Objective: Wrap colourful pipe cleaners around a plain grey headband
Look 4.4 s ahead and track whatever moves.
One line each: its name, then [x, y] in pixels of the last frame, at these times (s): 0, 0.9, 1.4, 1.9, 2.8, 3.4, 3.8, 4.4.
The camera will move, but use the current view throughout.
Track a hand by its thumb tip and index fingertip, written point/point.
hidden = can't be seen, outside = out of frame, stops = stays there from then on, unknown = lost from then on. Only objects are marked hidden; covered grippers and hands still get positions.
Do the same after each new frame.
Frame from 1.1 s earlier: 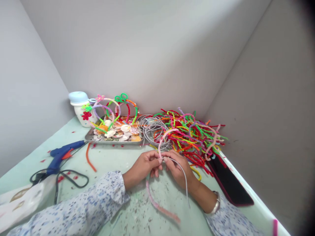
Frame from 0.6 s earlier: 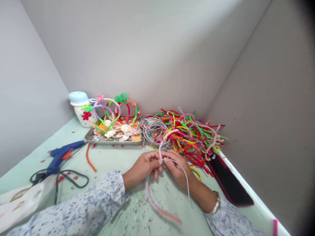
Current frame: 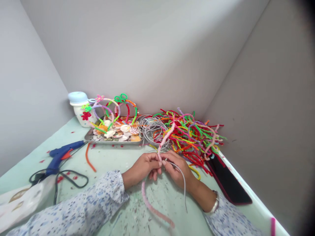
light pink pipe cleaner: [164, 140] [161, 139] [166, 139] [171, 143] [166, 140] [174, 143] [173, 141] [179, 149]
right hand: [165, 162]/[157, 157] [166, 158]/[163, 158] [165, 159]/[162, 161] [164, 159]/[164, 163] [165, 156]/[165, 162] [164, 161]/[159, 157] [165, 159]/[160, 155] [163, 160]/[162, 161]

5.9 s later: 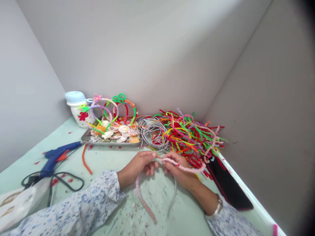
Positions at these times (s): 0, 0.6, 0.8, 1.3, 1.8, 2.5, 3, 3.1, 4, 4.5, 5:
grey headband partly wrapped in pastel colours: [151, 161] [153, 152] [152, 153] [153, 151] [156, 153] [164, 153] [172, 152] [173, 151] [167, 157] stops
light pink pipe cleaner: [184, 168] [177, 159] [181, 166] [182, 174] [177, 184] [170, 189] [166, 183] [164, 182] [153, 183] [153, 184] [149, 182]
left hand: [158, 156]/[160, 161] [161, 160]/[161, 166] [160, 159]/[158, 167] [159, 160]/[156, 166] [161, 164]/[157, 169] [163, 167]/[157, 174] [164, 164]/[162, 165] [164, 163]/[162, 162] [160, 159]/[159, 167] [160, 160]/[157, 168] [164, 164]/[161, 163]
right hand: [164, 162]/[163, 162] [163, 158]/[162, 157] [162, 160]/[162, 159] [164, 162]/[162, 164] [164, 159]/[160, 153] [162, 157]/[164, 163] [169, 150]/[169, 156] [169, 150]/[169, 156] [163, 156]/[161, 160] [162, 157]/[161, 161] [164, 156]/[163, 158]

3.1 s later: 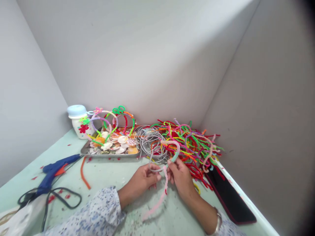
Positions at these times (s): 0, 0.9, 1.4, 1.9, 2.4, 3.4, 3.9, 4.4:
grey headband partly wrapped in pastel colours: [172, 162] [166, 167] [167, 169] [167, 167] [167, 167] [167, 169] [166, 171] [164, 172]
light pink pipe cleaner: [164, 195] [153, 197] [153, 197] [148, 196] [140, 184] [141, 153] [137, 166] [136, 174]
left hand: [163, 175]/[162, 173] [160, 171]/[158, 179] [160, 172]/[156, 179] [163, 176]/[160, 175] [162, 173]/[157, 172] [161, 171]/[156, 172] [157, 172]/[156, 173] [157, 170]/[155, 173]
right hand: [168, 160]/[169, 167] [162, 167]/[160, 171] [161, 168]/[161, 172] [163, 167]/[162, 168] [162, 167]/[162, 170] [161, 169]/[160, 170] [159, 170]/[159, 172] [161, 171]/[159, 172]

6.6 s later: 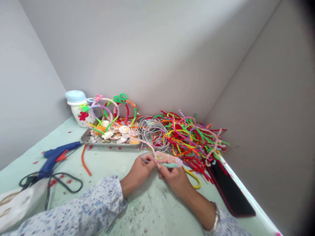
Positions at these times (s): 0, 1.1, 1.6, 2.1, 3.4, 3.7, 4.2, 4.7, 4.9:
grey headband partly wrapped in pastel colours: [166, 165] [167, 164] [167, 166] [172, 160] [170, 163] [168, 164] [168, 164] [171, 161] [170, 161]
light pink pipe cleaner: [146, 143] [147, 143] [149, 146] [151, 146] [144, 148] [144, 147] [145, 147] [151, 147] [150, 148]
left hand: [157, 161]/[154, 167] [159, 161]/[155, 169] [161, 160]/[158, 170] [161, 161]/[160, 162] [158, 159]/[154, 167] [160, 160]/[156, 169] [159, 160]/[156, 170] [162, 162]/[161, 162] [161, 163]/[159, 161]
right hand: [159, 164]/[156, 166] [163, 164]/[163, 170] [162, 166]/[161, 170] [164, 158]/[164, 166] [165, 162]/[163, 163] [162, 163]/[162, 170] [161, 164]/[160, 166] [164, 159]/[165, 168] [163, 160]/[164, 169]

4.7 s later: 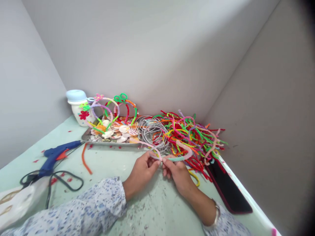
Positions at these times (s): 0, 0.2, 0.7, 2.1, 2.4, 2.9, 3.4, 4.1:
light pink pipe cleaner: [151, 146] [150, 147] [148, 146] [146, 148] [139, 152] [134, 162] [130, 170] hidden

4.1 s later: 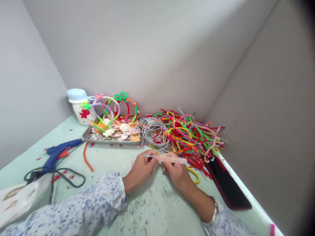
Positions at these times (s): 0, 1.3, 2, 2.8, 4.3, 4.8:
grey headband partly wrapped in pastel colours: [167, 159] [168, 159] [167, 159] [169, 158] [187, 152] [184, 152]
light pink pipe cleaner: hidden hidden hidden hidden [169, 157] [158, 165]
left hand: [160, 158]/[159, 162] [161, 158]/[161, 166] [161, 157]/[160, 165] [162, 158]/[161, 165] [156, 158]/[157, 155] [162, 165]/[166, 167]
right hand: [163, 158]/[163, 162] [164, 159]/[162, 161] [163, 159]/[162, 161] [163, 158]/[161, 158] [179, 147]/[176, 152] [175, 149]/[173, 156]

